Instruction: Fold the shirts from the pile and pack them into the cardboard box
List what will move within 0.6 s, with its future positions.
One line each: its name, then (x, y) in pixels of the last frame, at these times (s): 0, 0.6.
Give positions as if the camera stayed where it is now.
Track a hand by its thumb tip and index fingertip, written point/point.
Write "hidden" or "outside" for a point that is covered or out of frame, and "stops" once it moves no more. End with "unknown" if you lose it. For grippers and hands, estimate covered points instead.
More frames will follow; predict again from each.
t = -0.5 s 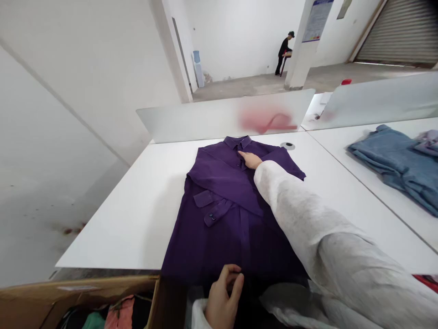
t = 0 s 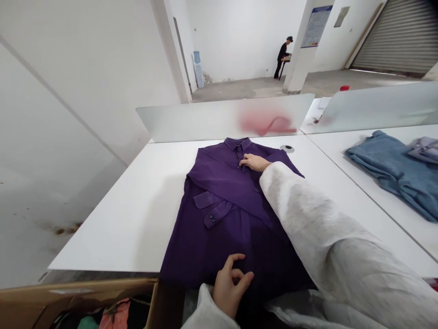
left hand: (252, 272)/(245, 260) (251, 279)/(241, 279)

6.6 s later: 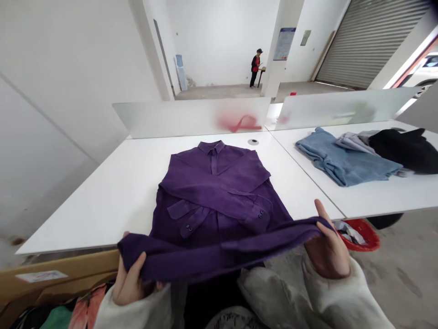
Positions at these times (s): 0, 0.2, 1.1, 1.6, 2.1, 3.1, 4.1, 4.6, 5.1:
purple button-up shirt: (218, 208) (216, 191) (215, 176) (215, 178) (217, 182) (218, 184) (220, 177) (218, 173) (218, 173)
left hand: (148, 242)/(128, 224) (149, 192)/(132, 179) (185, 166)/(181, 159) (183, 177)/(180, 171) (172, 163)/(170, 162) (176, 158)/(175, 160) (221, 173)/(221, 162) unknown
right hand: (313, 220)/(313, 200) (290, 172)/(289, 161) (235, 160)/(237, 154) (243, 166)/(241, 160) (256, 154)/(254, 154) (252, 153)/(253, 156) (257, 149)/(258, 149) (207, 185)/(203, 173) (208, 187)/(205, 179)

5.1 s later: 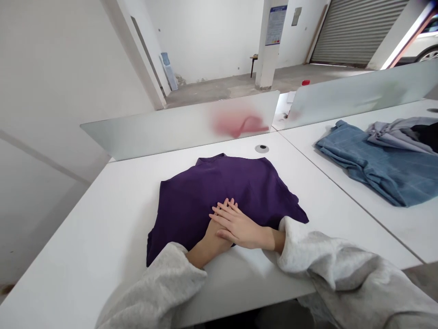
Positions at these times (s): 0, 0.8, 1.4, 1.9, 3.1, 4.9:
purple button-up shirt: (226, 194) (226, 194) (226, 194) (226, 194) (226, 194) (212, 203)
left hand: (237, 223)/(239, 207) (175, 212)/(173, 201) (220, 182)/(218, 172) (180, 181)/(172, 175) (234, 195)/(230, 184) (201, 185)/(207, 181)
right hand: (216, 234)/(210, 216) (263, 195)/(261, 181) (221, 181)/(219, 171) (245, 167)/(245, 159) (317, 214)/(312, 199) unknown

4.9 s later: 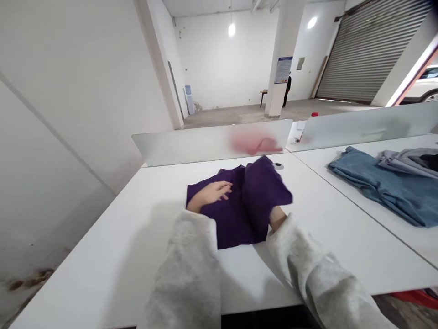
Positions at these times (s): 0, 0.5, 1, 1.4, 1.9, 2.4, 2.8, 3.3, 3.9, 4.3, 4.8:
purple button-up shirt: (240, 203) (215, 208) (213, 208) (217, 204) (217, 204) (217, 209) (220, 210) (241, 221) (247, 233) (247, 235) (243, 257)
left hand: (230, 187)/(233, 186) (198, 206)/(193, 207) (194, 198)/(193, 197) (188, 196)/(186, 189) (251, 226)/(246, 210) (204, 235)/(193, 227) (194, 238)/(185, 229) (227, 266)/(218, 249) (209, 219)/(194, 217) (205, 219)/(200, 213) (197, 242)/(191, 224)

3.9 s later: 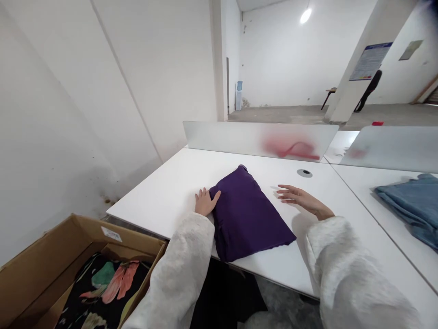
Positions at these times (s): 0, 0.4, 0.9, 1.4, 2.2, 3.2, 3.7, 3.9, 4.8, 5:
purple button-up shirt: (246, 215) (246, 217) (236, 224) outside (47, 322) (96, 300) (105, 312) (110, 327) stops
left hand: (219, 194)/(210, 191) (216, 193)/(214, 188) (204, 201)/(205, 191) outside outside outside outside outside outside outside
right hand: (283, 193)/(276, 187) (252, 183)/(253, 191) (234, 193)/(236, 178) (63, 210)/(63, 213) (45, 285)/(48, 265) (93, 272)/(94, 263) (89, 280)/(94, 256) (102, 275)/(107, 253) (124, 293)/(121, 292) (131, 296)/(125, 298)

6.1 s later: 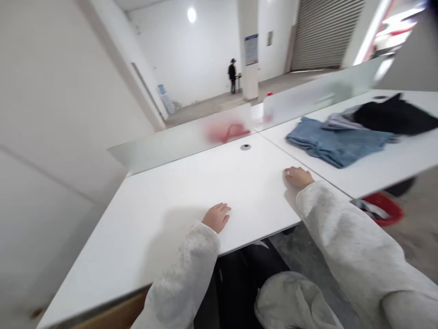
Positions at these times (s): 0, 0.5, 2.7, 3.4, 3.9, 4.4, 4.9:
blue checked shirt: (335, 143) (326, 137) (175, 162) (190, 152) (205, 176) (207, 170) (206, 161)
left hand: (227, 215)/(232, 210) (251, 192)/(258, 192) unknown
right hand: (285, 176)/(283, 172) (316, 156)/(324, 153) (199, 167)/(201, 169) (225, 125)/(221, 119) (229, 167)/(237, 170) (228, 151)/(233, 155) (234, 134)/(234, 139)

